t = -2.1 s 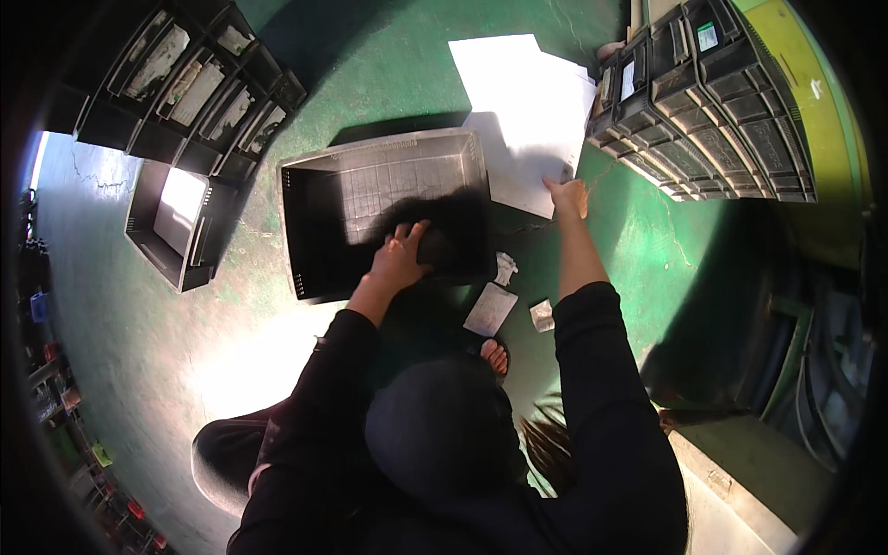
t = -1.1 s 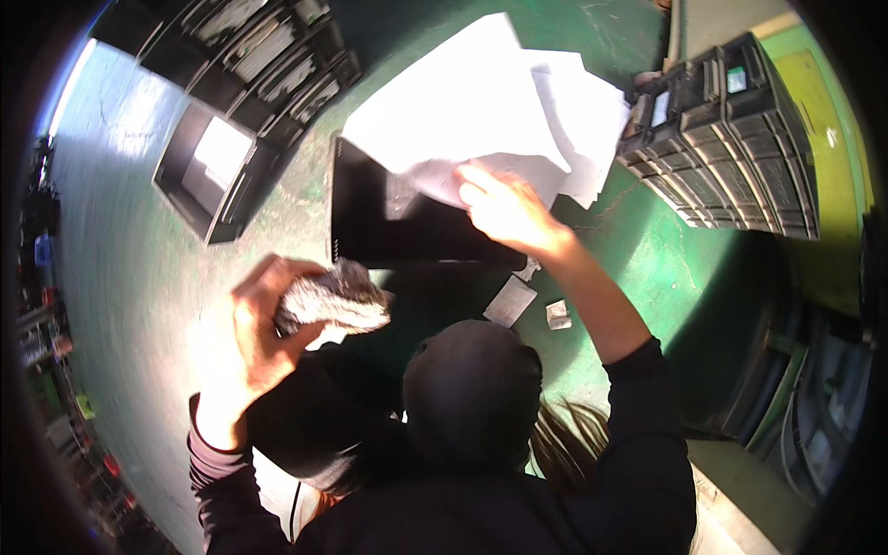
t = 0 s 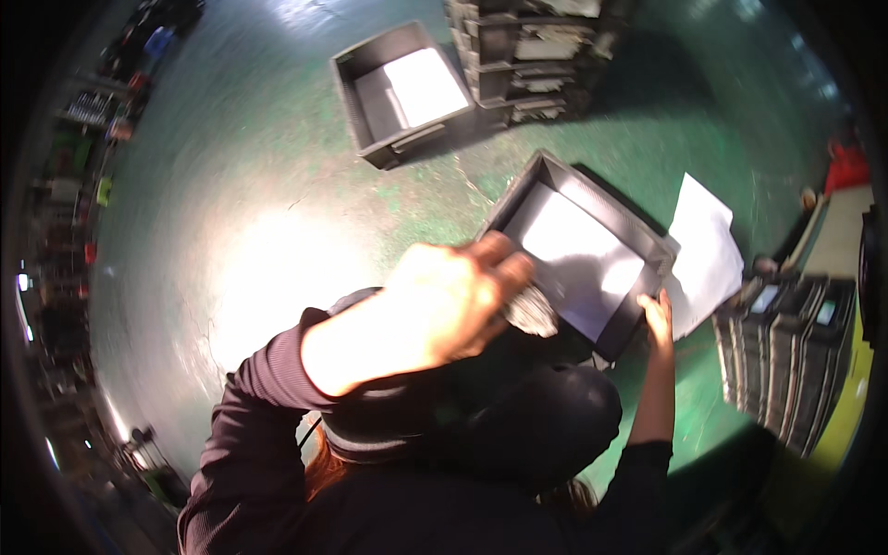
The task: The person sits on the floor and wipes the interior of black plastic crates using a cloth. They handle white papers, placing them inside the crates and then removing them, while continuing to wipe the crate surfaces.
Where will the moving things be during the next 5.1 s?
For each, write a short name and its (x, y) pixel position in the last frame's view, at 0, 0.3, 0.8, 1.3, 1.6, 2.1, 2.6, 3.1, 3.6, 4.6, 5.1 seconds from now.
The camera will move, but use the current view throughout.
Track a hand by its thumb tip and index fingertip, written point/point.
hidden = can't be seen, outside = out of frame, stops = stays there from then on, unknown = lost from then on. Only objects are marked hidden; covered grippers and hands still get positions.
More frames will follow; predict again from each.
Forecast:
gray wiping cloth: (529, 309) (544, 361) (476, 208) (435, 182) (537, 207) (600, 283) (595, 267) (513, 227) (510, 328) (477, 316) (464, 311)
black plastic crate: (576, 257) (456, 185) (374, 80) (388, 73) stops
black plastic crate: (821, 361) (821, 361) (821, 361) (821, 361) (821, 361) (835, 372) (842, 381) (600, 264) (598, 263) (591, 280) (578, 270)
small white paper label: (826, 312) (826, 312) (826, 312) (826, 312) (826, 312) (826, 312) (826, 312) (826, 312) (826, 312) (826, 312) (570, 265)
left hand: (489, 316)/(521, 272) (503, 367)/(532, 318) (463, 251)/(436, 185) (428, 221)/(401, 163) (508, 236)/(511, 175) (575, 291)/(603, 258) (572, 279)/(594, 240) (496, 235)/(495, 172) (514, 323)/(526, 291) (531, 306)/(521, 288) (511, 291)/(507, 276)
right hand: (641, 297)/(650, 290) (587, 240)/(589, 228) (404, 113)/(416, 117) (418, 94)/(429, 106) (547, 180)/(530, 177) (810, 380)/(838, 387) (823, 381)/(840, 356) (536, 298)/(535, 291) (677, 269)/(653, 278) (628, 264)/(629, 254) (608, 250)/(614, 238)

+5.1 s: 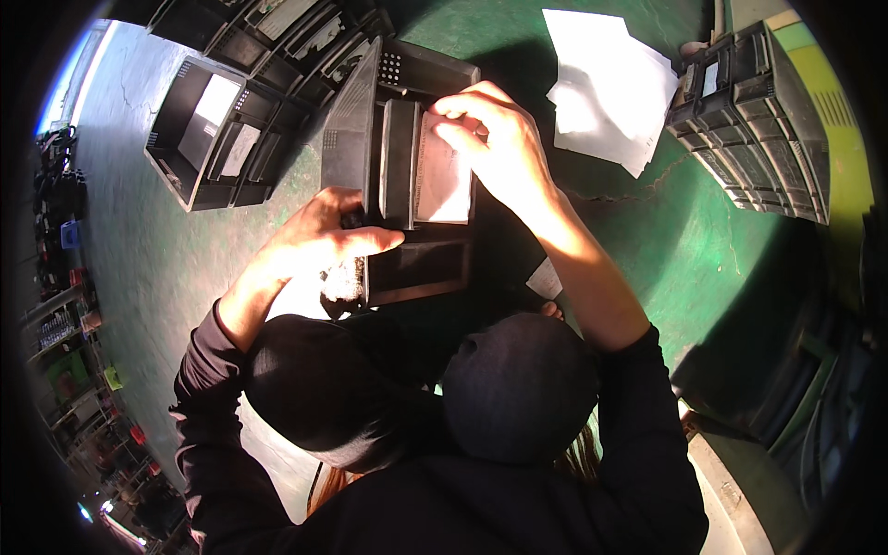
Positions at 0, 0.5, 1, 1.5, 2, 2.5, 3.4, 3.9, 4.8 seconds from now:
gray wiping cloth: (341, 284) (349, 281) (354, 277) (355, 278) (353, 275) (353, 278) (349, 278) (336, 220) (379, 188)
black plastic crate: (402, 173) (405, 171) (408, 171) (406, 168) (403, 168) (400, 168) (416, 165) (416, 164) (430, 186)
small white paper label: (444, 169) (451, 168) (453, 167) (452, 165) (450, 167) (448, 173) (469, 211) (452, 197) (601, 254)
left hand: (372, 238)/(370, 224) (380, 236)/(374, 225) (395, 236)/(387, 227) (397, 239)/(393, 226) (403, 234)/(392, 225) (403, 232)/(400, 220) (412, 251)/(406, 242) (422, 138)/(364, 172) (433, 134)/(436, 128)
right hand: (443, 128)/(443, 113) (447, 122)/(451, 113) (453, 107)/(458, 102) (449, 112)/(455, 105) (465, 127)/(467, 118) (456, 126)/(454, 117) (512, 187)/(535, 160) (496, 161)/(494, 153) (612, 243)/(625, 232)

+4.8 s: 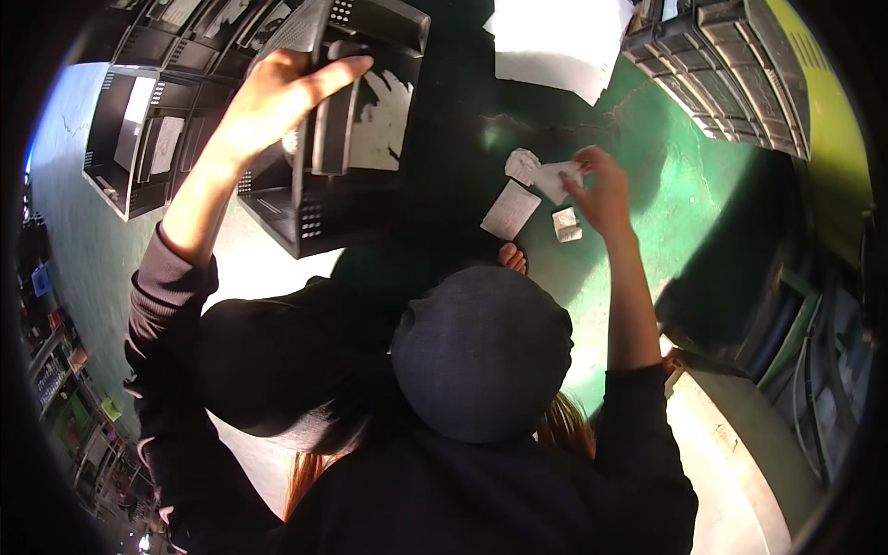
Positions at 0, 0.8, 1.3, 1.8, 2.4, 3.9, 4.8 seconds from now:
gray wiping cloth: (289, 142) (442, 136) (273, 186) (264, 182) (188, 104) (214, 28) (378, 92)
black plastic crate: (333, 125) (383, 110) (376, 109) (368, 109) (371, 97) (391, 79) (421, 95)
white paper sheet: (267, 104) (267, 104) (376, 117) outside (564, 12) stops
small white paper label: (556, 180) (504, 202) stops
left hand: (339, 70)/(346, 65) (484, 96)/(436, 111) (304, 142)/(286, 157) (289, 134)/(277, 152) (132, 93)/(156, 84) unknown
right hand: (569, 169)/(582, 156) (527, 193)/(544, 146) (432, 95)/(440, 71) (581, 34)/(615, 31) (434, 189)/(447, 172) (457, 167)/(463, 152) (387, 115)/(364, 95)

